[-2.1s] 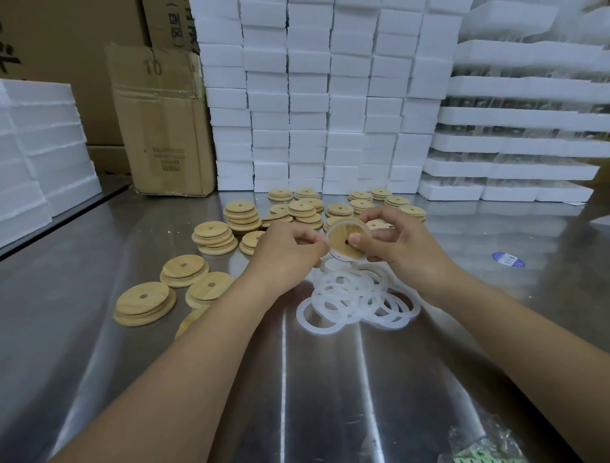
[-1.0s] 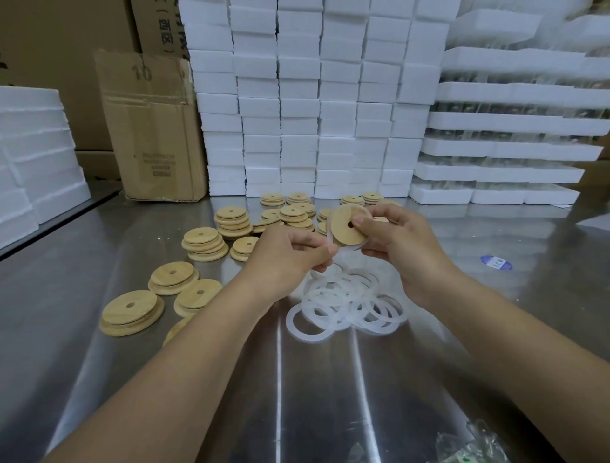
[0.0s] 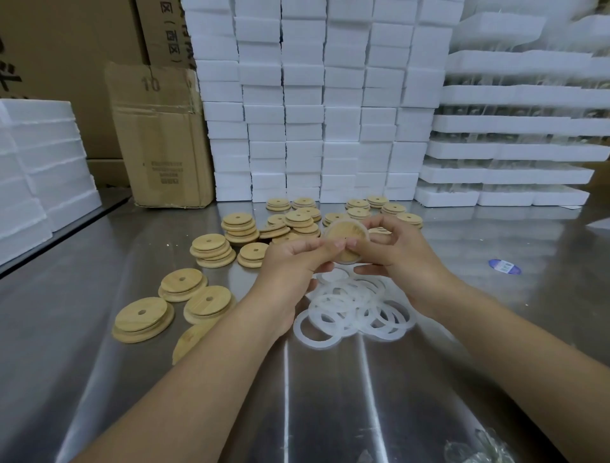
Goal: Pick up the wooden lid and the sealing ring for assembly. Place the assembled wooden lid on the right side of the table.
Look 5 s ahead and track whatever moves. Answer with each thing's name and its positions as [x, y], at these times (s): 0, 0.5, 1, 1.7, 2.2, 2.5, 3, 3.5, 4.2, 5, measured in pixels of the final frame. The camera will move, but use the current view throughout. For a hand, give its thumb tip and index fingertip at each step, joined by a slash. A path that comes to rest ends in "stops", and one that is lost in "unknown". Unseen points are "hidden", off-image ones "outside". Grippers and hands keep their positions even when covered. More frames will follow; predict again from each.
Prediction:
round wooden lid with sealing ring: [345, 241] [350, 236] [407, 243] [433, 233] stops
round wooden lid: [254, 255] [254, 255] [254, 255] [254, 255] [269, 251] [278, 248] [293, 244] [298, 248] [342, 256] [337, 250]
translucent white sealing ring: hidden hidden hidden hidden hidden hidden [364, 273] [367, 253] [341, 256] [337, 249]
left hand: [341, 244]/[340, 245] [310, 250]/[330, 231] [305, 250]/[322, 239] [306, 249]/[328, 243] [278, 267]/[274, 243] [285, 267]/[275, 257] [282, 219]/[291, 231] [287, 221]/[294, 230] [341, 254]/[338, 232] [329, 239]/[335, 222]
right hand: [349, 241]/[356, 232] [350, 238]/[362, 225] [403, 229]/[408, 233] [401, 260]/[393, 226] [385, 259]/[379, 244] [359, 267]/[347, 258] [351, 274]/[350, 281] [354, 250]/[349, 239] [351, 238]/[353, 222] [356, 235]/[356, 219]

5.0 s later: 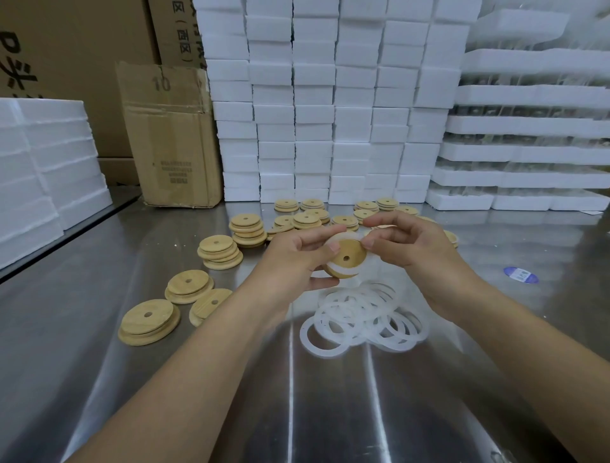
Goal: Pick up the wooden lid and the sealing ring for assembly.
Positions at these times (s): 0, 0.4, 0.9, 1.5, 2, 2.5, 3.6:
round wooden lid: [346, 256] [342, 245] [339, 238] [354, 236] [365, 226] [358, 202] [372, 223]
translucent white sealing ring: [346, 254] [342, 242] [339, 238] [352, 238] [362, 229] [353, 207] [369, 226]
left hand: [338, 243]/[345, 226] [329, 237]/[336, 224] [326, 234]/[330, 218] [337, 230]/[335, 223] [346, 223]/[344, 234] [342, 208]/[344, 219] [339, 223]/[343, 232]
right hand: [366, 240]/[366, 224] [365, 237]/[363, 222] [358, 243]/[364, 225] [359, 250]/[363, 258] [372, 226]/[379, 241] [368, 212]/[368, 230] [363, 213]/[353, 240]

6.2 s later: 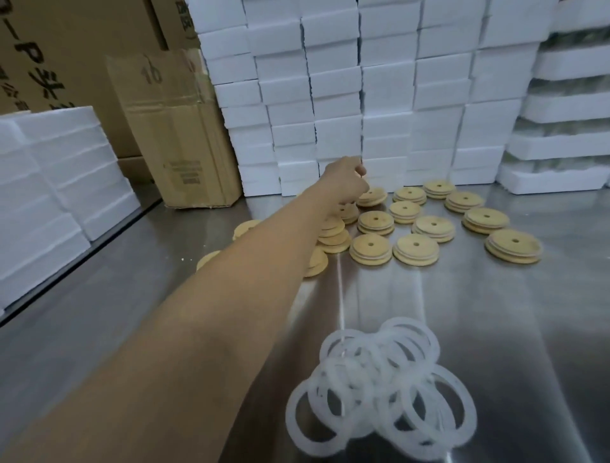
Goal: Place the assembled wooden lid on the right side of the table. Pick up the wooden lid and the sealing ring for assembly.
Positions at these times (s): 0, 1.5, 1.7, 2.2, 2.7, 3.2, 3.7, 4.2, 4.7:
round wooden lid: hidden hidden [292, 271] [322, 287] [335, 307] [345, 310] [357, 313] [362, 311] [364, 310]
translucent white sealing ring: hidden hidden hidden [340, 346] [369, 318] [350, 307] [357, 312] [362, 310] [364, 309]

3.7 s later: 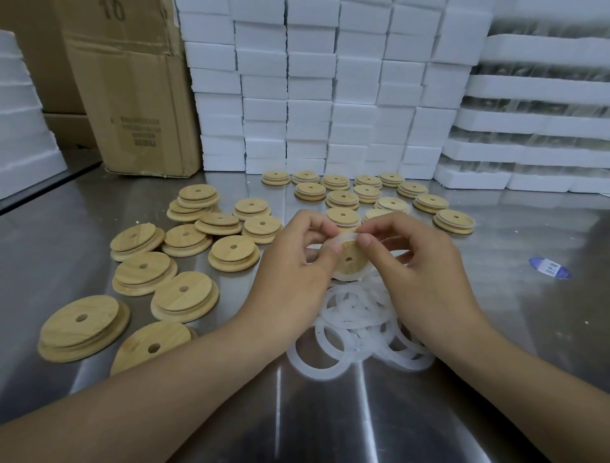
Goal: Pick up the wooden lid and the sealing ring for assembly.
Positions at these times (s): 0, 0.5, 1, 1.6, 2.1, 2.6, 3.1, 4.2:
round wooden lid: [349, 258] [353, 257] [354, 256] [351, 254] [349, 253] [349, 254] [363, 237] [375, 230]
translucent white sealing ring: [349, 257] [353, 256] [354, 255] [351, 253] [350, 253] [349, 254] [363, 237] [375, 231]
left hand: [339, 241]/[340, 235] [336, 242]/[339, 243] [333, 243]/[339, 245] [328, 242]/[335, 243] [326, 241]/[333, 241] [329, 241]/[335, 241] [335, 231]/[337, 237] [353, 245]/[359, 261]
right hand: [362, 235]/[356, 235] [367, 231]/[363, 233] [369, 231]/[364, 231] [373, 244]/[374, 224] [372, 256]/[375, 232] [367, 269]/[364, 241] [365, 238]/[364, 235] [378, 225]/[371, 234]

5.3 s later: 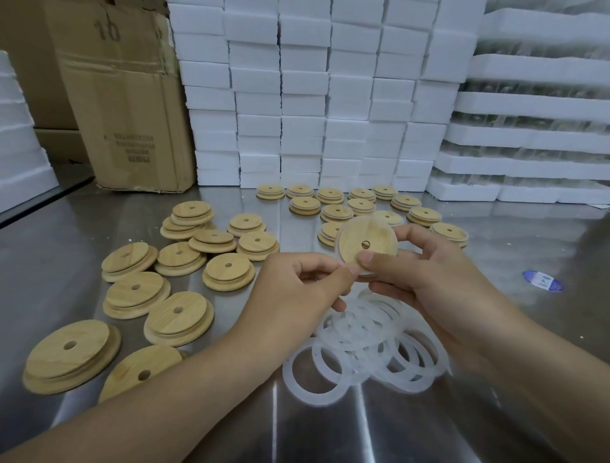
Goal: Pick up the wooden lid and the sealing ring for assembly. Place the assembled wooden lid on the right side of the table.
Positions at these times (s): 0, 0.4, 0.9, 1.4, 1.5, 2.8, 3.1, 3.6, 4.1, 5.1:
round wooden lid: [367, 246] [373, 250] [372, 247] [385, 238] [412, 240] [400, 231] [400, 231] [400, 231] [400, 231] hidden
translucent white sealing ring: [366, 248] [372, 253] [371, 249] [384, 240] [411, 242] [400, 232] [400, 232] [400, 232] [400, 232] hidden
round wooden lid: [257, 245] [257, 245] [257, 245] [257, 245] [257, 245] [257, 245] [257, 245] [259, 251] [288, 229] [328, 260]
translucent white sealing ring: hidden hidden hidden hidden hidden hidden hidden hidden [383, 296] [345, 275]
left hand: [351, 264]/[353, 280] [360, 275]/[362, 288] [347, 253]/[348, 262] [352, 250]/[341, 253] [346, 248]/[340, 253] [347, 275]/[353, 280] [336, 249]/[346, 252] [270, 256]/[259, 243] [296, 242]/[287, 204] [319, 254]/[329, 232]
right hand: [361, 258]/[367, 242] [371, 247]/[363, 246] [368, 245]/[355, 244] [385, 233]/[379, 232] [403, 235]/[407, 230] [416, 263]/[399, 244] [416, 261]/[397, 250] [370, 288]/[363, 283] [358, 279]/[362, 287] [350, 260]/[354, 264]

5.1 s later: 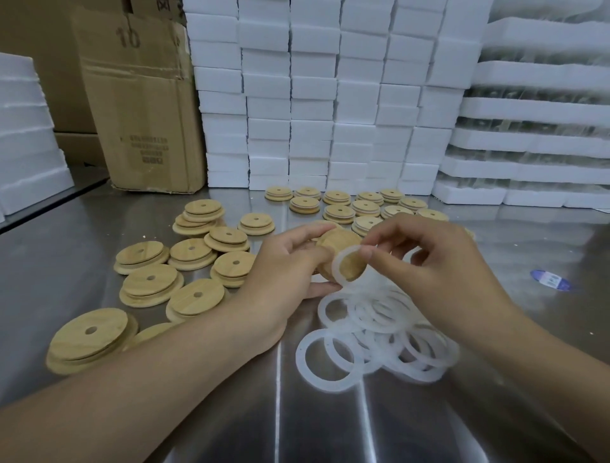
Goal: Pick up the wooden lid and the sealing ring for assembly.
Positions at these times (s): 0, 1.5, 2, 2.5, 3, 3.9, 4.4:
round wooden lid: [339, 254] [356, 266] [357, 269] [357, 269] [357, 270] [358, 271] [362, 270]
left hand: [330, 249]/[340, 228] [336, 252]/[340, 252] [339, 252]/[341, 251] [336, 252]/[341, 255] [333, 252]/[338, 257] [335, 254]/[339, 254] [341, 260]/[338, 262]
right hand: [362, 253]/[365, 256] [375, 250]/[378, 259] [377, 248]/[380, 259] [377, 247]/[380, 261] [378, 252]/[381, 263] [379, 254]/[383, 263] [380, 262]/[383, 269]

